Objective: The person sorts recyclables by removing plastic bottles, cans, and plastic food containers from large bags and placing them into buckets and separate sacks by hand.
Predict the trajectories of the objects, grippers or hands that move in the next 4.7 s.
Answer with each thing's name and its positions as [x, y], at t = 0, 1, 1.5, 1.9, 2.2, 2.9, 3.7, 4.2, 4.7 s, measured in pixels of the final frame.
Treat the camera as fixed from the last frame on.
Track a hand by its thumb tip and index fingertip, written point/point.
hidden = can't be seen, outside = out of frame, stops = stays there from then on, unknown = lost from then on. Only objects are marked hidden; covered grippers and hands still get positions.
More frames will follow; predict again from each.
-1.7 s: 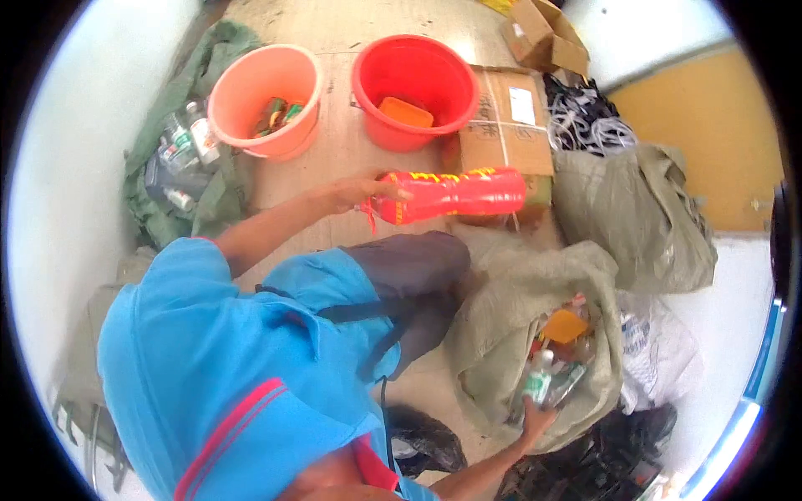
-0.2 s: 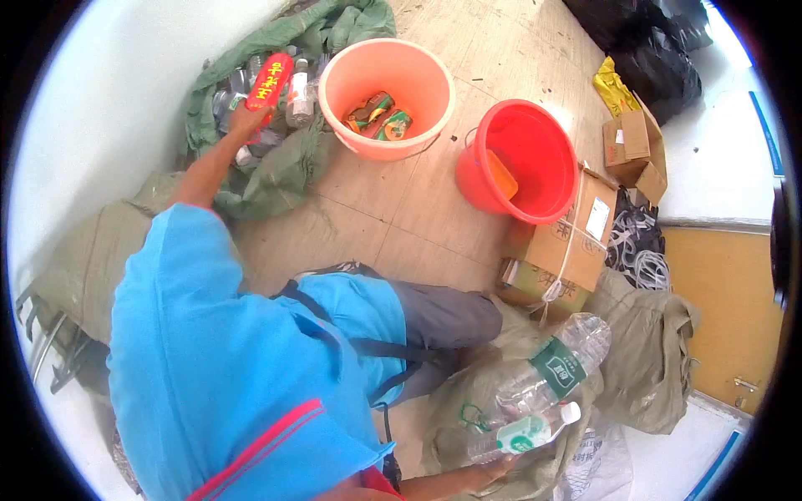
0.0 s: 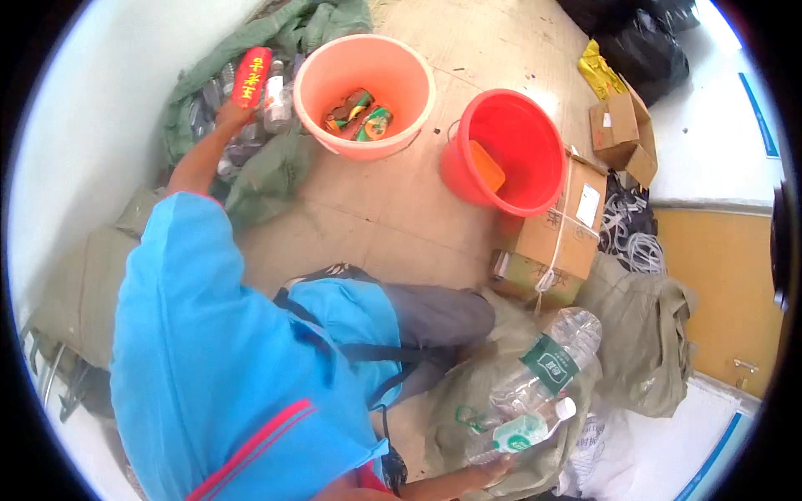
large clear bottle with dark green label: [546, 364] [451, 199] [431, 170] [277, 83] [227, 105] [227, 105] hidden hidden hidden
small water bottle with green and white label: [519, 433] [457, 282] [390, 223] [233, 164] [206, 148] hidden hidden hidden hidden
large beige woven sack: [508, 401] [508, 401] [508, 401] [508, 401] [508, 401] [508, 401] [509, 427] stops
green woven sack: [244, 119] [244, 119] [244, 119] [244, 119] [244, 119] [238, 138] [311, 189] stops
left hand: [261, 107]/[239, 102] [439, 255]/[448, 241] [403, 253]/[401, 204] [241, 162]/[246, 149] [211, 126]/[210, 130] [207, 98]/[191, 99] [469, 406]/[474, 405] [462, 402]/[471, 411] [460, 402]/[470, 408]
right hand: [510, 444]/[517, 440] [445, 299]/[453, 285] [370, 262]/[402, 243] [253, 214]/[274, 162] [346, 232]/[358, 203] [501, 441]/[500, 439] [456, 435]/[462, 444] [498, 438]/[485, 456] [510, 419]/[507, 447]

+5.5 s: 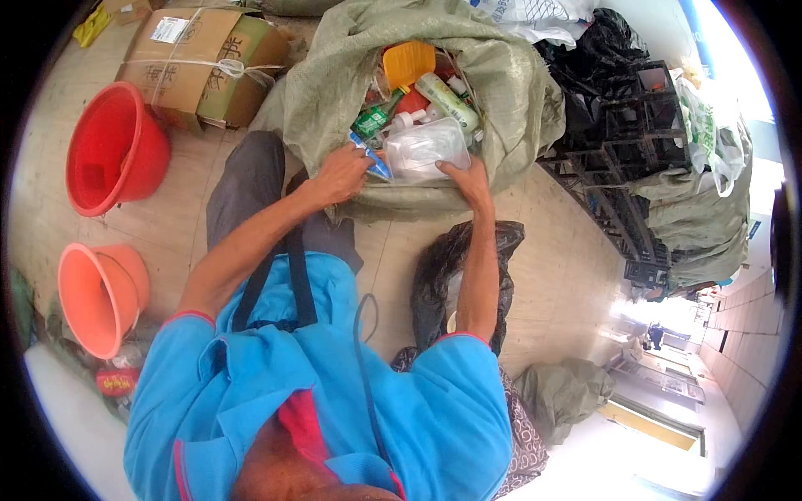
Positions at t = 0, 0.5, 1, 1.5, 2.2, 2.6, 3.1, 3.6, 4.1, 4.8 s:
clear plastic food container: [426, 150] [467, 130] [578, 247] [476, 295] [472, 286] stops
blue bottle with dark cap: [371, 157] [367, 156] [364, 154] [362, 154] [365, 156] [360, 152] [419, 119] [326, 130] [115, 147] [130, 156]
clear jar with black lid: hidden hidden hidden hidden hidden hidden hidden [388, 79] [388, 79] [423, 72]
large beige woven sack: [420, 106] [418, 105] [413, 129] [412, 128] [418, 115] [417, 105] [413, 96] stops
left hand: [363, 178]/[372, 162] [354, 183]/[362, 175] [354, 180]/[366, 172] [355, 179]/[366, 170] [351, 186]/[364, 179] [344, 185]/[353, 180] [378, 169]/[371, 146] [319, 148]/[322, 135] [90, 149]/[109, 135] [172, 150]/[182, 147]
right hand: [440, 165]/[452, 156] [476, 145]/[487, 138] [569, 269]/[581, 267] [469, 299]/[480, 305] [425, 178]/[432, 165] [355, 177]/[368, 153] [415, 160]/[426, 150] [331, 189]/[350, 150] [389, 144]/[389, 140] [408, 81]/[450, 72]

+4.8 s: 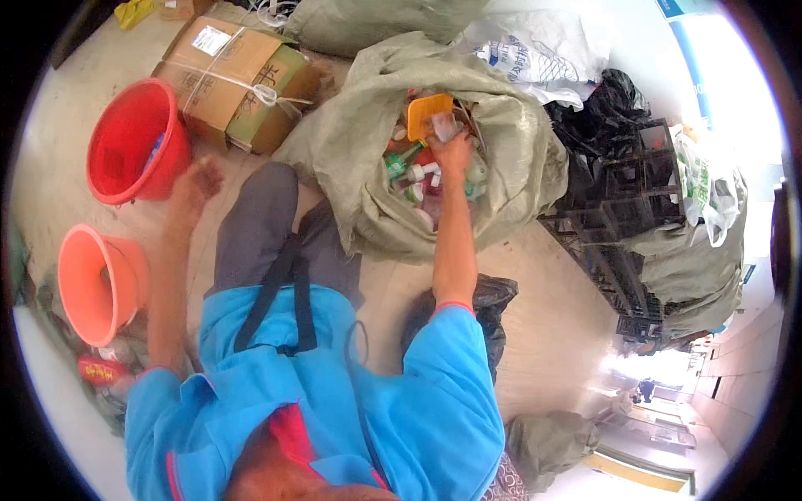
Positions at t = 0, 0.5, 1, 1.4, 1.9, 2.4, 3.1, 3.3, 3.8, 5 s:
clear jar with black lid: [444, 128] [442, 171] [389, 198] [381, 203] [380, 230] [115, 384] [86, 346] [80, 343] [80, 343] hidden
pale yellow-green drink bottle: [474, 163] [474, 163] [474, 163] [474, 163] [474, 163] [474, 163] [474, 163] [474, 163] [474, 163] [456, 142]
green woven sack: [100, 369] [100, 369] [100, 369] [100, 369] [100, 369] [100, 369] [100, 369] [100, 369] [88, 394] [127, 368]
left hand: [203, 162]/[213, 161] [380, 183]/[382, 185] [392, 193]/[393, 188] [388, 194]/[387, 199] [368, 236]/[379, 230] [108, 389]/[108, 367] [86, 349]/[85, 371] [105, 346]/[102, 354] [130, 321]/[127, 320] [151, 328]/[142, 327]
right hand: [429, 136]/[467, 130] [453, 172]/[445, 175] [400, 203]/[393, 192] [388, 214]/[389, 204] [393, 254]/[394, 238] [360, 193]/[350, 189] [383, 184]/[373, 186] [382, 188]/[376, 194] [389, 190]/[380, 195] [456, 164]/[470, 160]

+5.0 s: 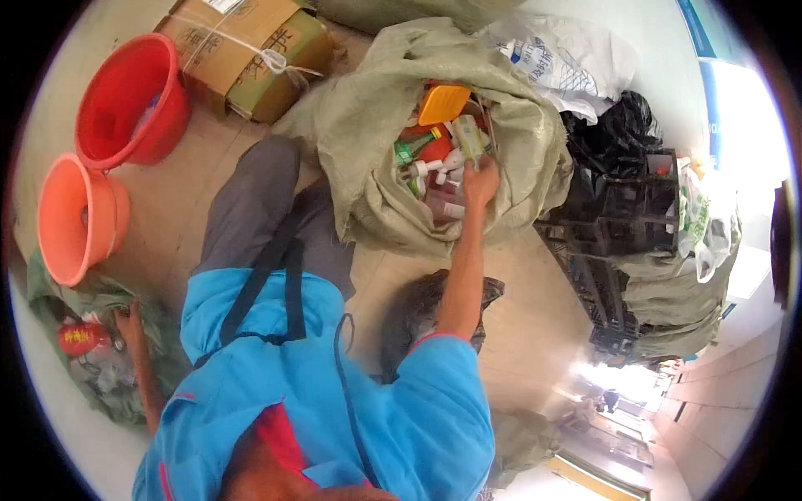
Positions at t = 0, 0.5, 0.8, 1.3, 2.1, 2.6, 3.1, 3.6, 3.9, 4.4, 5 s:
pale yellow-green drink bottle: [470, 139] [438, 160] [380, 184] [341, 187] [372, 209] [62, 341] [62, 323] [77, 302] stops
green soda bottle with yellow cap: [411, 148] [411, 148] [411, 148] [415, 138] [431, 181] [62, 276] [67, 336] [87, 323] stops
small water bottle with green and white label: [467, 192] [467, 192] [467, 192] [467, 192] [467, 192] [467, 192] [464, 190] [460, 189] [461, 187] [449, 208] [441, 175]
large beige woven sack: [439, 140] [439, 140] [439, 140] [439, 140] [439, 140] [439, 140] [439, 140] [439, 140] [439, 140] [439, 140] [429, 160]
left hand: [132, 301]/[123, 299] [168, 230]/[159, 215] [371, 205]/[366, 186] [361, 181]/[360, 178] [375, 222]/[388, 211] [69, 333]/[67, 299] [77, 313]/[74, 318] [71, 324]/[66, 324] [78, 286]/[69, 281] [413, 210]/[421, 200] [360, 215]/[355, 208]
right hand: [467, 162]/[481, 159] [427, 191]/[440, 181] [383, 222]/[403, 193] [403, 140]/[417, 150] [415, 190]/[420, 184] [249, 164]/[254, 151] [402, 179]/[398, 176] [469, 182]/[477, 182] [454, 193]/[476, 177] [438, 216]/[446, 199] [431, 197]/[453, 185]

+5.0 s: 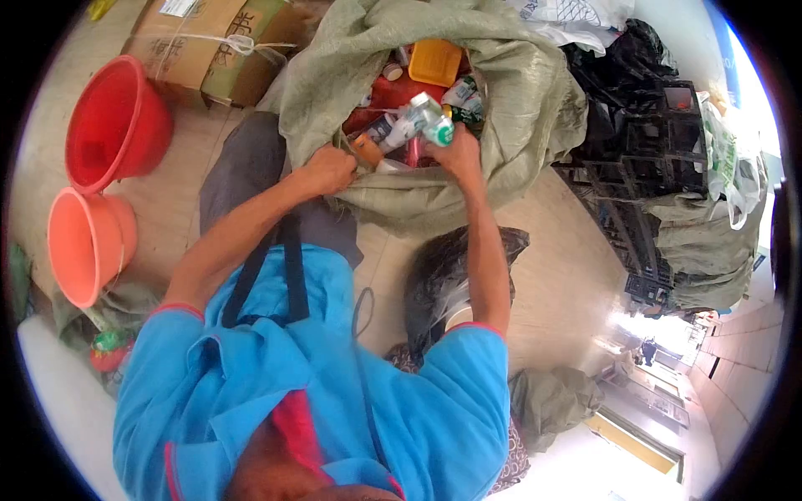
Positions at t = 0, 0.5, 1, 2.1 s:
small water bottle with green and white label: [434, 121] [368, 136] [357, 137] [358, 115]
small white milk drink bottle with green label: [400, 133] [421, 127] [407, 121] [377, 69]
large beige woven sack: [426, 110] [430, 92] stops
left hand: [351, 177]/[346, 171] [379, 157]/[371, 137] [365, 146]/[359, 138] [365, 123]/[372, 102]
right hand: [425, 147]/[449, 131] [401, 126]/[401, 138] [393, 121]/[415, 122] [441, 86]/[455, 86]

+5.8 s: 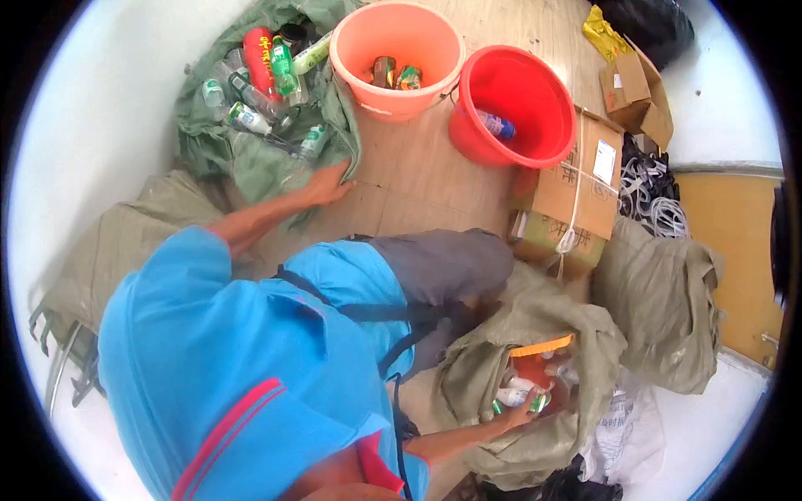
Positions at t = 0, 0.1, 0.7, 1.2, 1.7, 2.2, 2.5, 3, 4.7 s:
small white milk drink bottle with green label: hidden hidden [535, 395] [501, 331] [503, 336] [481, 242] [295, 96] [262, 106] hidden
small white milk drink bottle with green label: hidden hidden [538, 370] [533, 369] [541, 394] [492, 263] [305, 106] [258, 126] hidden
green woven sack: [263, 115] [299, 125] [272, 115] stops
left hand: [353, 185]/[347, 163] [371, 198]/[364, 187] [395, 187]/[400, 166] [492, 354]/[497, 339] [498, 351]/[501, 341] [470, 252]/[491, 253] [285, 95]/[294, 96] [270, 122]/[253, 103] [283, 138]/[275, 130]

